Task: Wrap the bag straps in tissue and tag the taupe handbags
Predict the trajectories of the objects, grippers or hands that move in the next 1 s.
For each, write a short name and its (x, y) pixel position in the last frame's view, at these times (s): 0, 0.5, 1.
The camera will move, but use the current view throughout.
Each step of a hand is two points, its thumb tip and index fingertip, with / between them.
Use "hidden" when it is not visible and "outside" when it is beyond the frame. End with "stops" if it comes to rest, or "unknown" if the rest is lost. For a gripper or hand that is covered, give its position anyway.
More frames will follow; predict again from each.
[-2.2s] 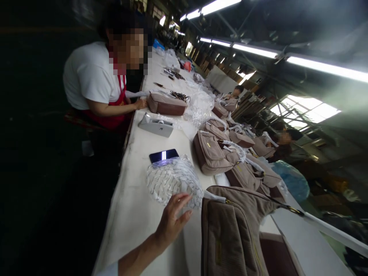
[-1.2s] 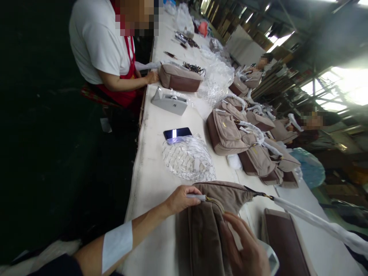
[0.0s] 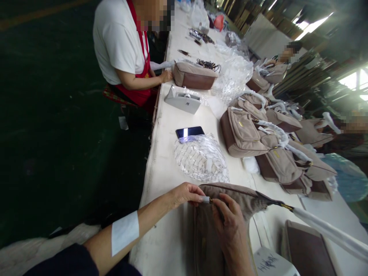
taupe handbag with tissue-wrapped strap: (221, 228) (221, 224) (225, 207)
right hand: (215, 206)/(213, 201) (214, 202)/(208, 195) (211, 198)/(210, 204)

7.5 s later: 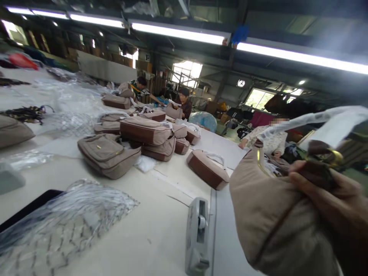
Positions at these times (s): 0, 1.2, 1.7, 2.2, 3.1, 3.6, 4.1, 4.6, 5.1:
taupe handbag with tissue-wrapped strap: (282, 219) outside outside outside outside outside outside outside outside
small white paper sleeve: hidden hidden hidden hidden hidden outside outside (145, 275) (159, 268)
right hand: (290, 173)/(293, 167) outside (168, 240)/(179, 230) unknown

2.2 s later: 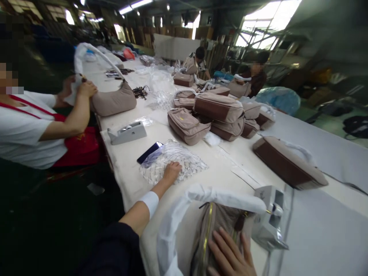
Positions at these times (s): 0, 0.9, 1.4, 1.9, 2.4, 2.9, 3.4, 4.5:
taupe handbag with tissue-wrapped strap: (231, 239) (232, 247) (233, 256) (240, 261) (241, 261) (243, 263) (246, 264) (241, 260)
small white paper sleeve: hidden hidden (225, 218) (233, 219) (241, 217) (251, 219) (250, 226) (253, 224)

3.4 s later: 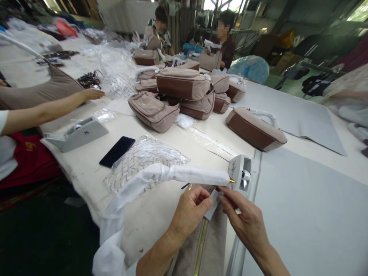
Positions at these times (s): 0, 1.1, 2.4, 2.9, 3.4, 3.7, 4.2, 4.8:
taupe handbag with tissue-wrapped strap: (206, 244) (203, 240) (206, 233) (206, 232) (206, 231) (207, 233) (207, 238) (208, 235)
small white paper sleeve: (212, 204) (216, 200) (203, 193) (201, 194) (201, 193) (205, 196) (210, 198) (213, 196)
left hand: (213, 199)/(210, 204) (214, 195)/(214, 198) (204, 192)/(209, 193) (205, 194)/(208, 194) (203, 192)/(204, 193) (205, 195)/(207, 196) (212, 196)/(210, 202) (212, 200)/(209, 203)
right hand: (224, 200)/(220, 189) (225, 189)/(224, 197) (215, 186)/(214, 188) (214, 190)/(214, 196) (216, 196)/(207, 190) (220, 196)/(212, 191) (219, 198)/(212, 195) (249, 194)/(250, 199)

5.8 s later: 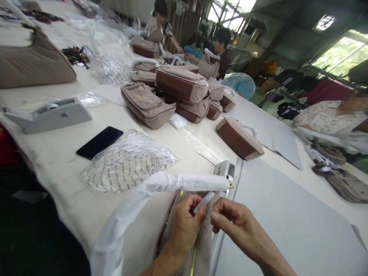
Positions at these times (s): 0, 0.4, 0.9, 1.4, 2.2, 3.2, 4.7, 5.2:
taupe handbag with tissue-wrapped strap: (187, 242) (180, 241) (182, 238) (187, 240) (191, 235) (187, 252) (184, 235) (194, 225)
small white paper sleeve: (204, 202) (200, 202) (200, 205) (202, 202) (201, 206) (201, 211) hidden hidden
piece of clear tape: (210, 210) (202, 204) (203, 203) (205, 204) hidden hidden hidden hidden
left hand: (204, 203)/(204, 206) (202, 203)/(196, 194) (199, 205)/(204, 198) (203, 204)/(205, 200) (204, 203)/(201, 200) (204, 208)/(199, 198) (194, 254)/(199, 237) (190, 198)/(191, 196)
right hand: (213, 215)/(216, 225) (199, 203)/(205, 213) (201, 200)/(208, 212) (207, 208)/(206, 208) (208, 207)/(202, 198) (208, 201)/(202, 206) unknown

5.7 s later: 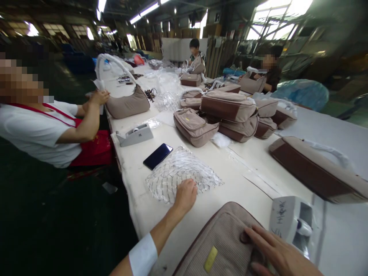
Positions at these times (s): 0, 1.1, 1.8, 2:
taupe handbag with tissue-wrapped strap: hidden (221, 245) (218, 257) (213, 259)
small white paper sleeve: hidden hidden (179, 193) (186, 209)
left hand: (196, 187)/(199, 186) (191, 165)/(189, 165) (187, 190)/(185, 191) (185, 207)/(186, 206)

